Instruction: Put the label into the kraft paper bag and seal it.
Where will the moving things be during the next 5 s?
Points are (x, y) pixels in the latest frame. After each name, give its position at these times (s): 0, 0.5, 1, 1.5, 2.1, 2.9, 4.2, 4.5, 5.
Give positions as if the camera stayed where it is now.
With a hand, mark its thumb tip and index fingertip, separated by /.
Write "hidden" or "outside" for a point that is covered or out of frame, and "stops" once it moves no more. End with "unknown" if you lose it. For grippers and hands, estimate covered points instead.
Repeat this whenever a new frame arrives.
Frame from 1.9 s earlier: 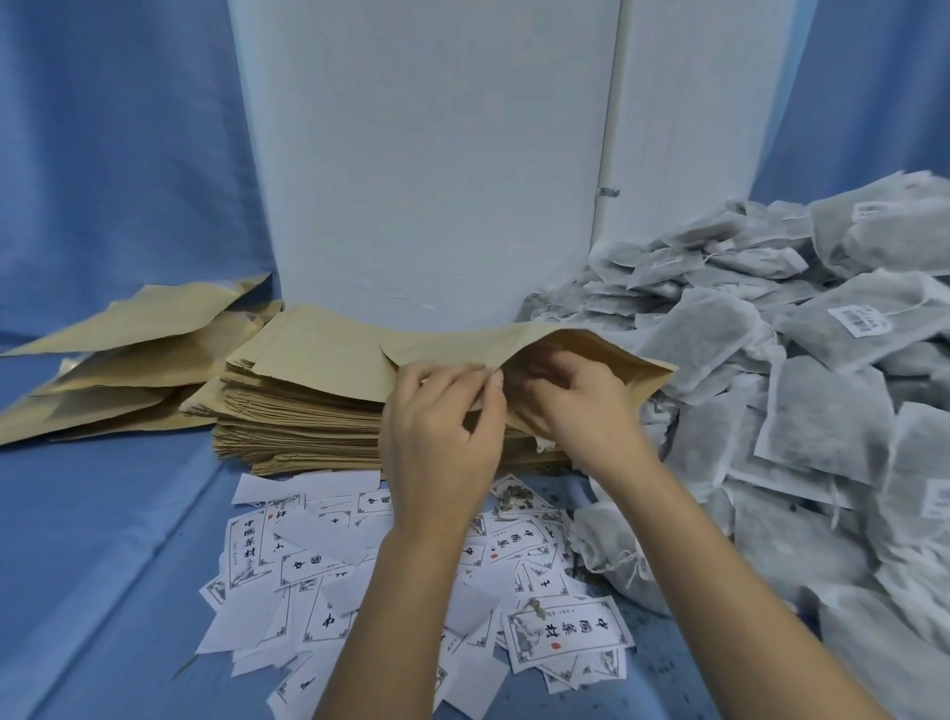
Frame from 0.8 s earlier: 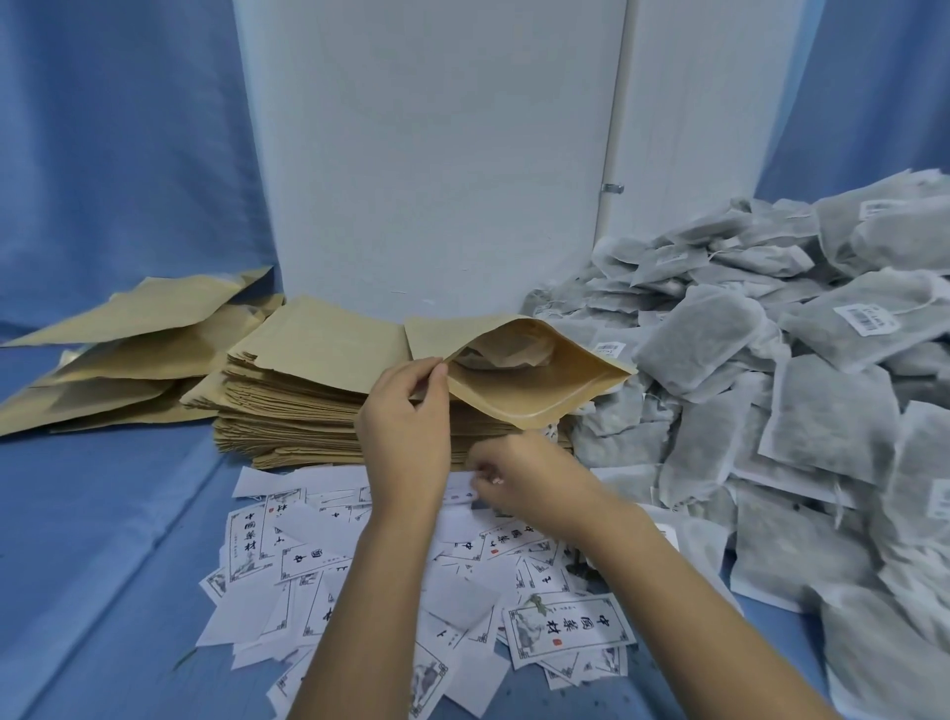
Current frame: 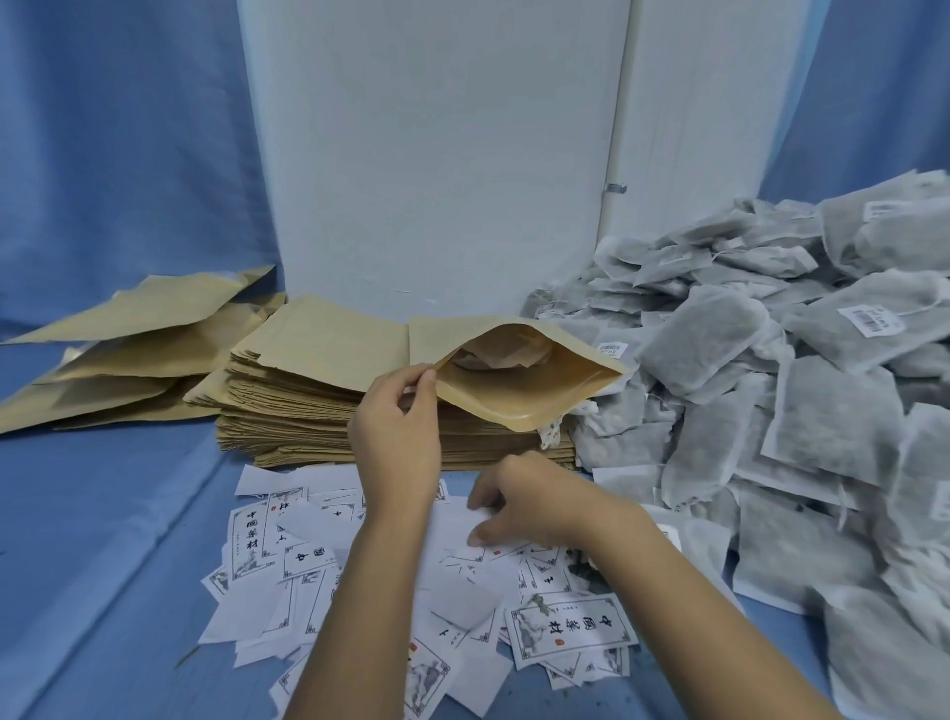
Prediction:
kraft paper bag: (512, 367) (510, 368) (499, 346) (521, 353) (537, 352) (505, 348) (484, 367) stops
white paper label: (460, 523) (465, 524) (464, 408) hidden hidden hidden hidden hidden hidden
left hand: (424, 368)/(435, 363) (422, 368)/(434, 362) (423, 370)/(430, 361) (456, 375)/(462, 372) (481, 372)/(485, 371) (418, 364)/(430, 364) (454, 420)/(444, 434) (456, 417)/(449, 440) (456, 419)/(428, 435)
right hand: (464, 538)/(464, 500) (486, 548)/(503, 515) (498, 383)/(490, 371) (536, 395)/(525, 388) (526, 364)/(532, 406) (497, 368)/(490, 385) (450, 409)/(445, 425) (466, 411)/(471, 429) (477, 413)/(500, 431)

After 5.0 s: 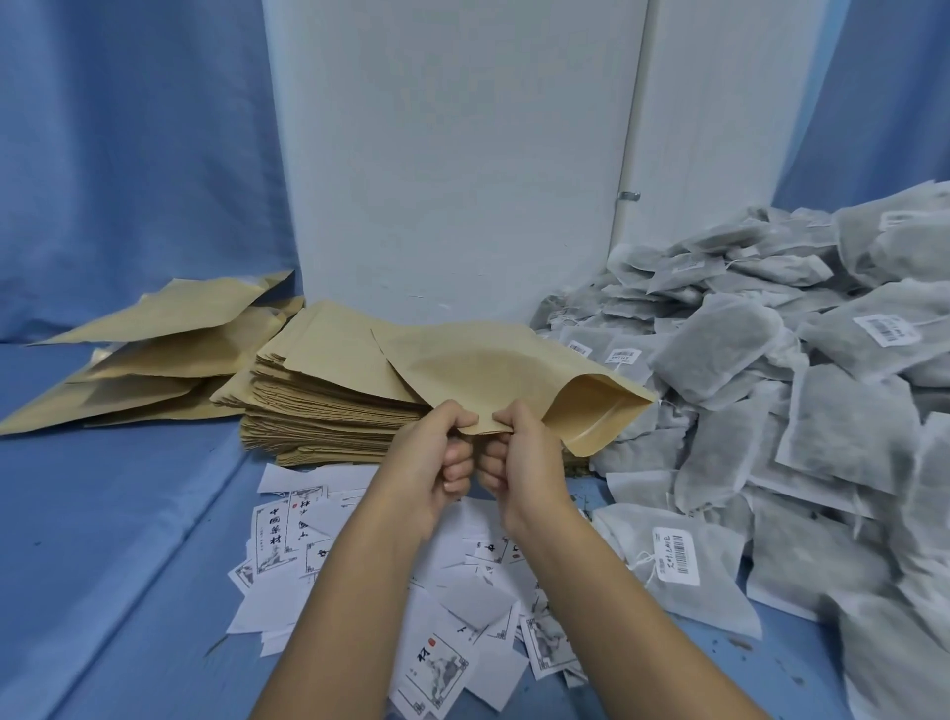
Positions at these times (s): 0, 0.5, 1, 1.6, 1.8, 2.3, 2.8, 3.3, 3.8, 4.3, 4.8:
kraft paper bag: (505, 374) (507, 376) (511, 378) (499, 375) (474, 377) (466, 376) (445, 375) (425, 369) (410, 365) (405, 358) (428, 371)
left hand: (473, 421)/(447, 436) (469, 420)/(441, 431) (464, 417)/(437, 429) (462, 404)/(463, 424) (465, 409)/(464, 427) (459, 406)/(455, 430) (477, 417)/(474, 443) (466, 419)/(458, 430) (471, 423)/(463, 435) (459, 424)/(458, 450) (454, 408)/(454, 447)
right hand: (493, 416)/(516, 433) (506, 414)/(525, 431) (529, 413)/(539, 419) (504, 409)/(518, 426) (489, 411)/(494, 437) (493, 418)/(504, 435) (490, 423)/(494, 444) (494, 427)/(501, 440) (491, 434)/(502, 442) (469, 432)/(479, 455) (476, 421)/(475, 451)

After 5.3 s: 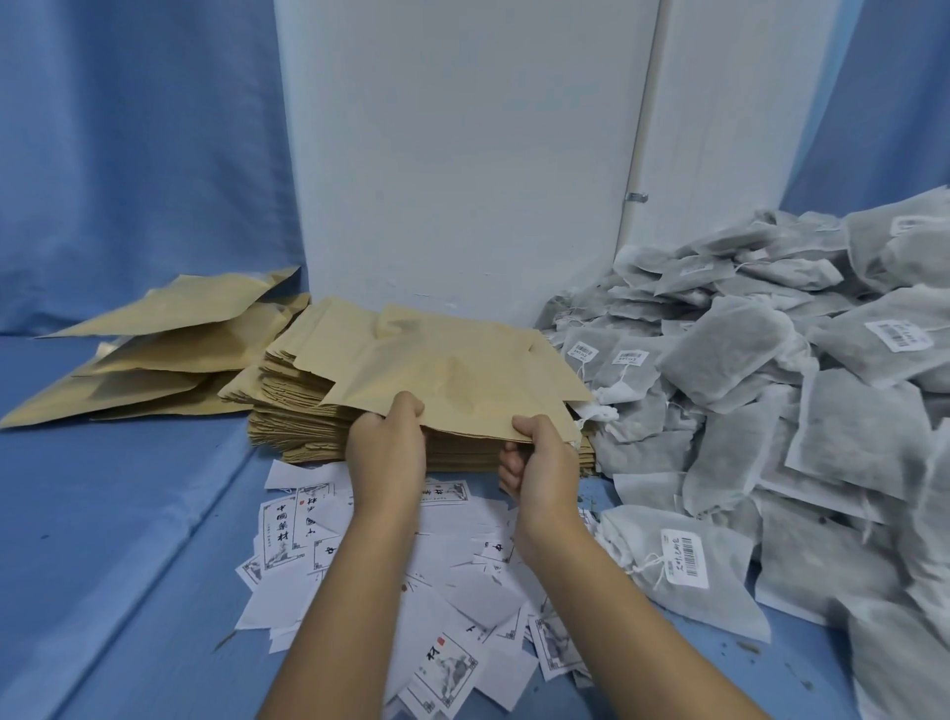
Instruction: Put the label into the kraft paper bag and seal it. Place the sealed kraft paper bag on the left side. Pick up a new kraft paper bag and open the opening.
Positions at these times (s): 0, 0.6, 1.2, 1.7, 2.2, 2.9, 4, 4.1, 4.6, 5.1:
kraft paper bag: (453, 376) (464, 381) (418, 380) (274, 299) (186, 285) (175, 275) stops
kraft paper bag: hidden hidden hidden (512, 374) (512, 374) (512, 374) (389, 366) (390, 316) (450, 376) (446, 375)
left hand: (413, 402)/(408, 426) (349, 411)/(368, 413) (424, 410)/(417, 394) (289, 317)/(281, 298) (195, 311)/(201, 311) (215, 287)/(215, 268) (334, 382)/(340, 335) (339, 350)/(337, 287) (468, 408)/(483, 387) (459, 412)/(467, 409)
right hand: (508, 424)/(517, 439) (526, 428)/(535, 440) (504, 414)/(490, 417) (380, 341)/(386, 324) (257, 283)/(257, 279) (270, 279)/(255, 271) (464, 445)/(412, 410) (459, 428)/(409, 397) (467, 411)/(460, 397) (466, 420)/(467, 400)

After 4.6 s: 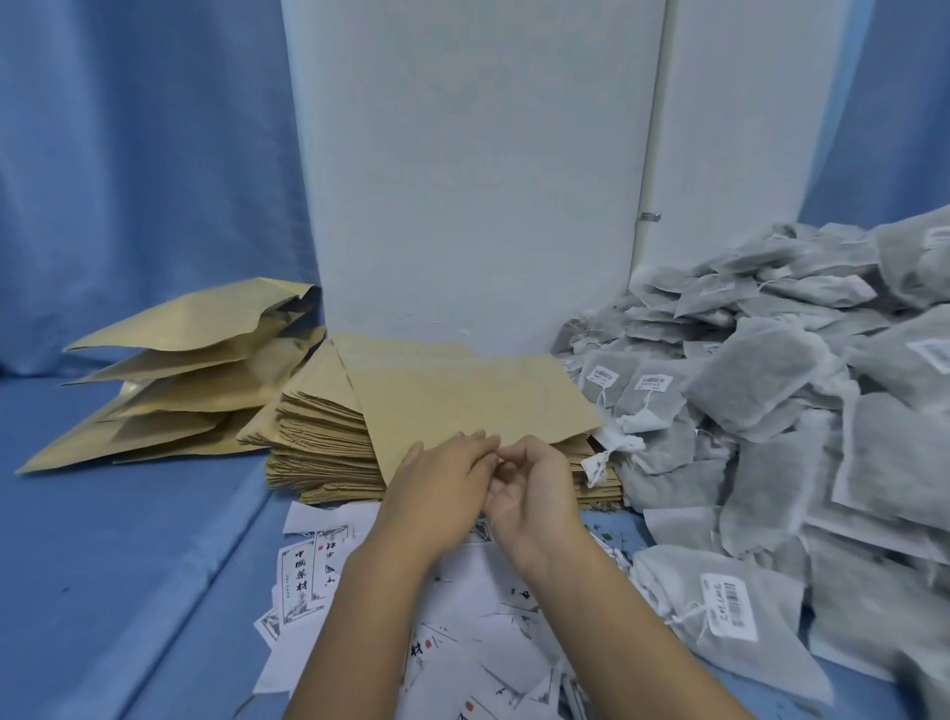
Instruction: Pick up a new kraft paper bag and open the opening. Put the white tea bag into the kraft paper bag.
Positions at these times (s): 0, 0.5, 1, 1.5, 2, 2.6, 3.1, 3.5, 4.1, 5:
kraft paper bag: (468, 404) (463, 403) (468, 397) (471, 403) (485, 367) (423, 395) (452, 403) (461, 401) (490, 401) (539, 381)
left hand: (488, 446)/(503, 422) (480, 450)/(487, 445) (485, 428)/(499, 411) (384, 450)/(409, 394) (472, 408)/(481, 451) (451, 451)/(466, 422) (438, 461)/(443, 446) (450, 445)/(380, 394) (454, 397)/(454, 374) (483, 377)/(482, 365)
right hand: (488, 450)/(480, 437) (487, 457)/(487, 437) (503, 467)/(520, 460) (558, 430)/(542, 436) (474, 445)/(468, 403) (524, 455)/(476, 386) (552, 434)/(517, 379) (554, 415)/(547, 369) (555, 410)/(564, 374) (626, 487)/(614, 500)

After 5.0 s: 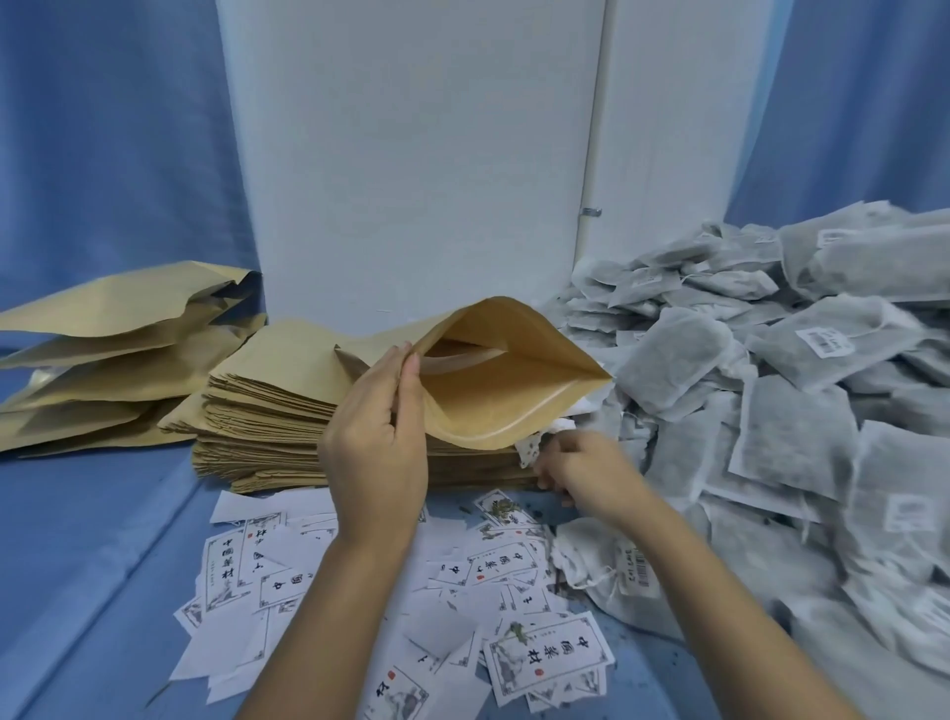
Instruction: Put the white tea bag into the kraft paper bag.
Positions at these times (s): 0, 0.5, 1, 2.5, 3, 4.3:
kraft paper bag: (482, 368) (525, 371) (528, 373) (441, 372) (468, 378) (487, 385)
white tea bag: (620, 572) (642, 573) (638, 558) (541, 399) (531, 403) (489, 385)
white tea bag: hidden hidden hidden (629, 524) (629, 524) (590, 479)
left hand: (406, 358)/(410, 348) (438, 360)/(442, 345) (432, 362)/(445, 355) (436, 385)/(434, 369) (483, 387)/(482, 386) (412, 370)/(422, 360)
right hand: (554, 465)/(542, 477) (585, 514)/(568, 515) (604, 534)/(579, 483) (586, 376)/(574, 390) (550, 390)/(537, 398) (589, 468)/(592, 445)

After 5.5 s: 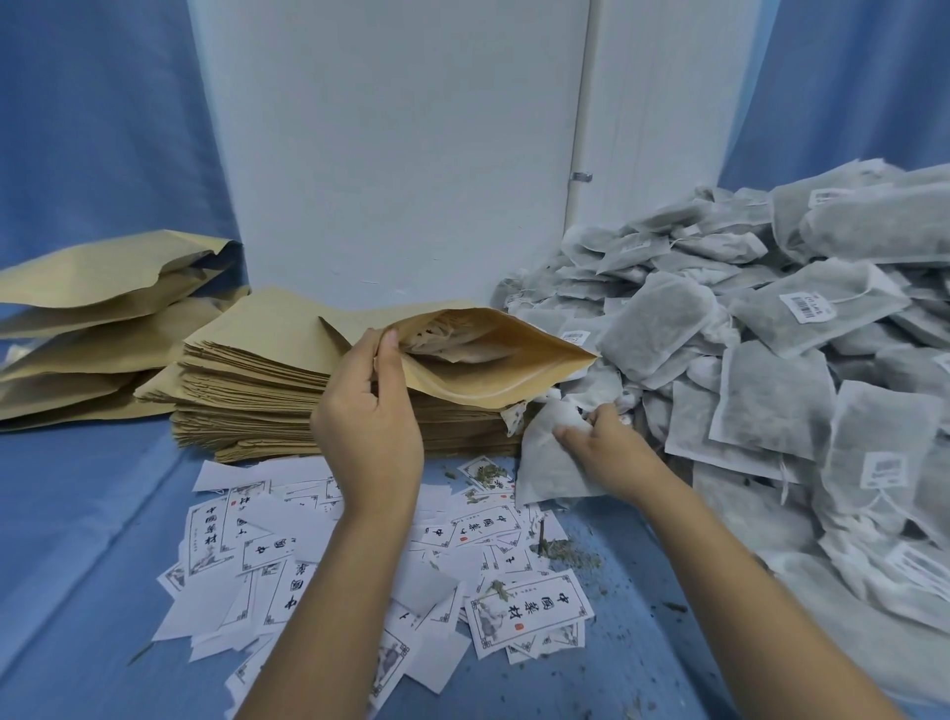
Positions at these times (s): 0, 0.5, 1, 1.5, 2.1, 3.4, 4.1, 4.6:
kraft paper bag: (463, 352) (458, 348) (432, 338) (438, 335) (449, 335) (450, 355) (451, 355) (424, 340)
white tea bag: (557, 453) (551, 450) (509, 381) hidden hidden hidden hidden hidden
white tea bag: hidden hidden (590, 400) (590, 400) (590, 400) (563, 433) (573, 426) (461, 365)
left hand: (384, 335)/(403, 334) (382, 335)/(401, 333) (411, 345)/(415, 337) (425, 347)/(429, 332) (424, 351)/(424, 333) (390, 355)/(404, 351) (391, 353)/(403, 346) (419, 361)/(420, 347)
right hand: (557, 425)/(584, 430) (535, 409)/(512, 391) (519, 360)/(505, 364) (475, 343)/(456, 357) (448, 345)/(435, 362) (583, 407)/(585, 407) (603, 402)/(578, 407) (491, 360)/(489, 359)

